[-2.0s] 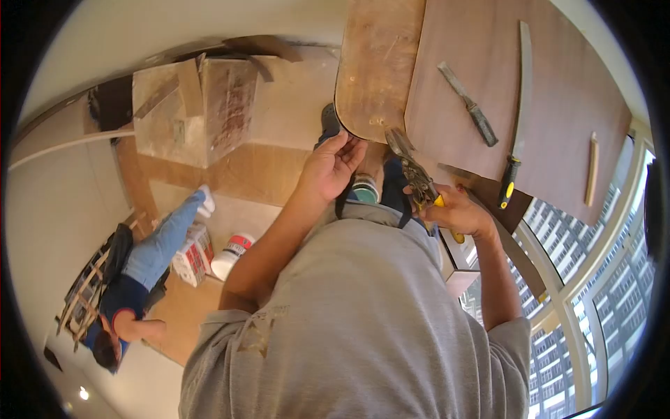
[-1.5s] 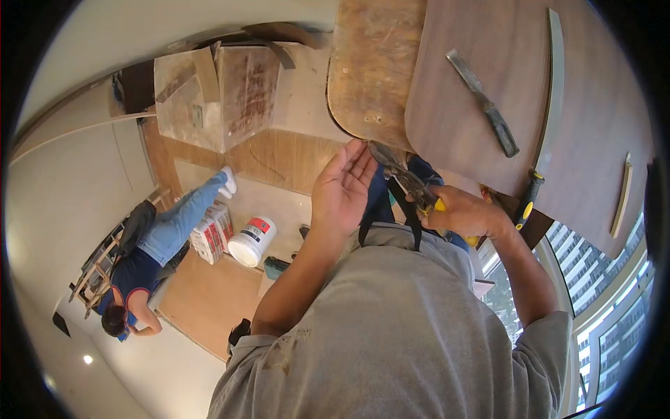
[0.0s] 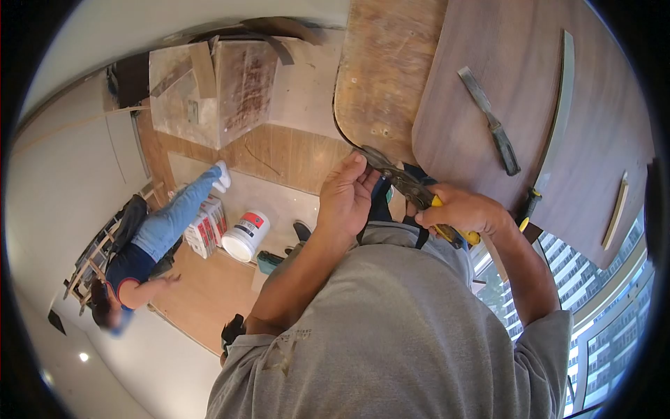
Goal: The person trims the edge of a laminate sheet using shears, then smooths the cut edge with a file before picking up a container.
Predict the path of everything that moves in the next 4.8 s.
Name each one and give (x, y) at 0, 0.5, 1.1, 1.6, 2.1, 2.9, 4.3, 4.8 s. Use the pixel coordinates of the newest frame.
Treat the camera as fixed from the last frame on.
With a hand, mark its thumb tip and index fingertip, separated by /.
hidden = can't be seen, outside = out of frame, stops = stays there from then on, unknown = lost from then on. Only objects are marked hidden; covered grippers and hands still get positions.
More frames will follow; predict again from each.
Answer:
right hand: (416, 218)/(413, 215) (421, 218)/(423, 216) (428, 230)/(424, 222) (422, 223)/(421, 215) (414, 216)/(412, 214) (416, 217)/(419, 215) (410, 212)/(418, 210) (418, 217)/(423, 213)

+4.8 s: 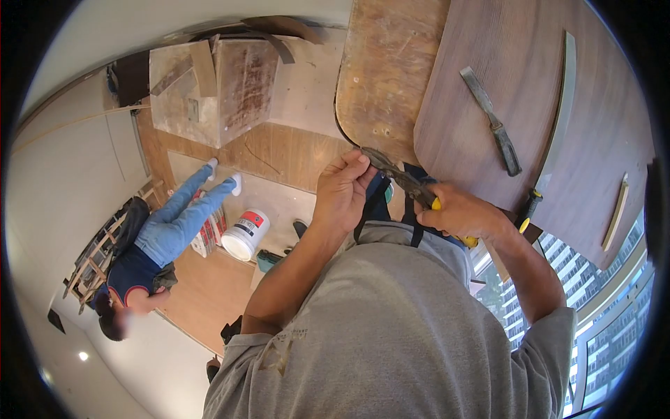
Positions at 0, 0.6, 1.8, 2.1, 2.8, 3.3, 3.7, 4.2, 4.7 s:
yellow-handled shears: (412, 189) (435, 197) (424, 211) (408, 199) (405, 187) stops
left hand: (359, 154)/(362, 150) (366, 139)/(368, 147) (288, 104)/(289, 109) (340, 146)/(355, 144) (347, 145)/(353, 140) (347, 142)/(355, 140) (347, 141)/(353, 140) (348, 146)/(357, 142) (356, 152)/(357, 142)
right hand: (420, 217)/(425, 213) (441, 234)/(428, 209) (428, 243)/(424, 229) (412, 226)/(406, 215) (405, 215)/(409, 215) (407, 219)/(407, 218) (413, 217)/(415, 216) (413, 226)/(402, 212) (409, 215)/(409, 209)

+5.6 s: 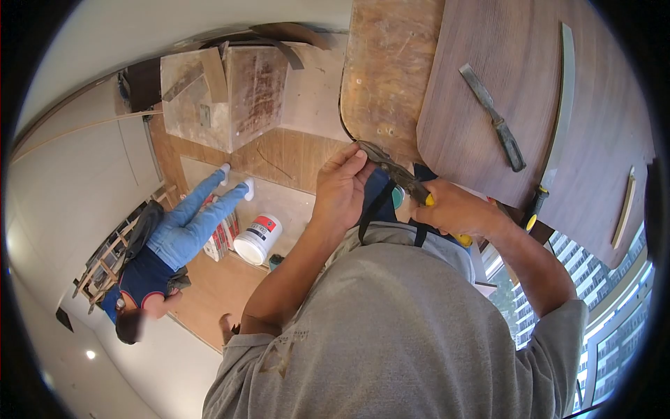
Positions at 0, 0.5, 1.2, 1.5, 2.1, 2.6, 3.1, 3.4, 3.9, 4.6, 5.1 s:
yellow-handled shears: (407, 182) (408, 189) (401, 183) (399, 183) (394, 185) (415, 198) (423, 203) (413, 199) (405, 187) (403, 183) (419, 192)
left hand: (361, 150)/(365, 141) (361, 149)/(365, 138) (347, 141)/(356, 140) (349, 141)/(357, 141) (347, 136)/(359, 139) (348, 136)/(358, 138) (344, 129)/(339, 125) (303, 139)/(296, 133) (357, 146)/(364, 142) (354, 144)/(362, 142) (356, 132)/(351, 136)
right hand: (416, 212)/(421, 212) (415, 223)/(408, 209) (396, 208)/(400, 208) (397, 212)/(401, 208) (397, 212)/(402, 209) (420, 231)/(412, 214) (430, 234)/(420, 213) (418, 230)/(409, 214) (403, 216)/(403, 207) (406, 213)/(411, 209) (418, 221)/(415, 204)

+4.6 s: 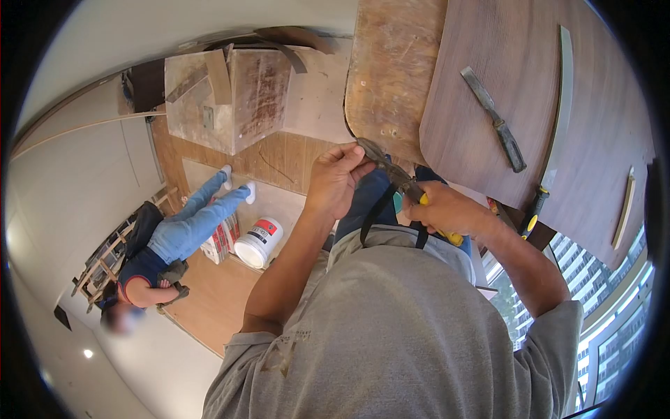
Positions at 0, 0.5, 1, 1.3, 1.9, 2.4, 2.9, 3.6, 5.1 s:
yellow-handled shears: (405, 183) (421, 192) (399, 190) (391, 185) (384, 185) (384, 188) (412, 190) (378, 185) (404, 186)
left hand: (357, 145)/(365, 143) (359, 133)/(354, 137) (341, 138)/(350, 133) (341, 135)/(352, 130) (346, 136)/(352, 132) (343, 130)/(348, 128) (351, 133)/(353, 125) (337, 126)/(344, 120) (345, 112)/(346, 115)
right hand: (408, 213)/(413, 210) (420, 221)/(417, 204) (402, 220)/(392, 207) (385, 210)/(380, 203) (377, 209)/(380, 206) (381, 218)/(378, 204) (404, 220)/(396, 197) (376, 216)/(366, 200) (392, 210)/(391, 190)

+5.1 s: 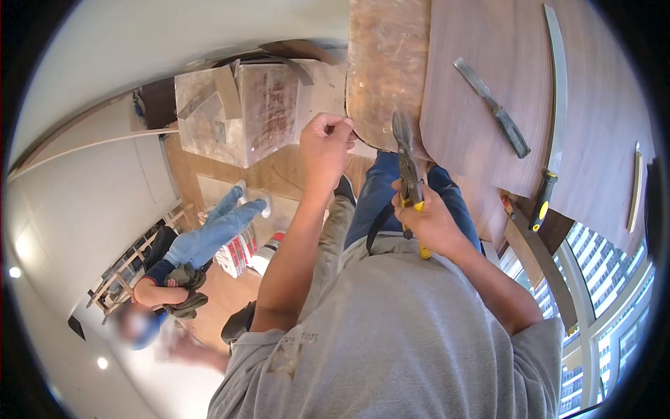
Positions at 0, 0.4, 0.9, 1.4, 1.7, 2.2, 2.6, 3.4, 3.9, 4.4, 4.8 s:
yellow-handled shears: (410, 183) (399, 198) (396, 188) (390, 186) (392, 186) (385, 184) (381, 184) (423, 175) (426, 190) (409, 193) (409, 188)
left hand: (347, 114)/(348, 117) (354, 150)/(365, 149) (355, 140)/(360, 137) (354, 138)/(357, 136) (354, 138)/(356, 137) (348, 131)/(353, 130) (347, 130)/(352, 129) (350, 139)/(354, 124) (307, 109)/(307, 99) (361, 151)/(365, 141) (364, 147)/(365, 141)
right hand: (400, 207)/(398, 188) (404, 223)/(399, 207) (389, 213)/(392, 203) (386, 207)/(391, 207) (389, 209)/(393, 203) (377, 210)/(372, 200) (372, 205)/(371, 200) (418, 205)/(416, 184) (426, 216)/(429, 204) (410, 221)/(407, 207) (406, 209)/(409, 205)

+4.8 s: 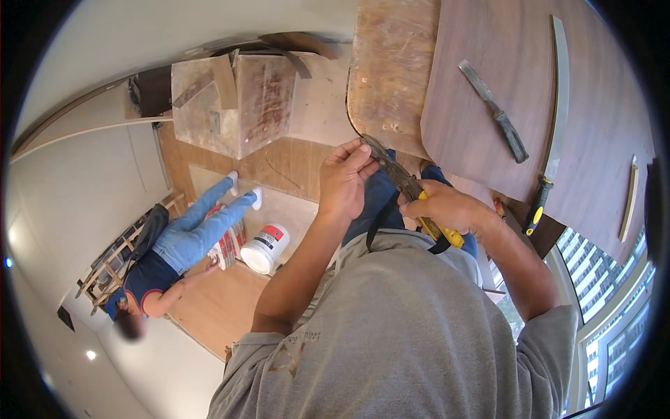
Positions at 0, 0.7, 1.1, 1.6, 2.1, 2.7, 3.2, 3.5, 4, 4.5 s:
yellow-handled shears: (406, 186) (403, 189) (398, 182) (395, 182) (400, 198) (464, 212) (442, 207) (344, 183) (255, 162) (183, 217)
left hand: (363, 143)/(364, 137) (363, 144)/(364, 138) (354, 138)/(355, 133) (356, 135)/(359, 132) (330, 133)/(333, 130) (314, 124)/(317, 125) (312, 116)/(297, 99) (306, 141)/(320, 115) (249, 160)/(273, 138) (163, 198)/(190, 201)
right hand: (403, 207)/(405, 203) (406, 215)/(405, 205) (394, 210)/(394, 205) (388, 206)/(397, 205) (406, 219)/(409, 193) (459, 239)/(467, 214) (444, 256)/(416, 214) (359, 244)/(330, 195) (258, 178)/(267, 153) (207, 144)/(218, 127)

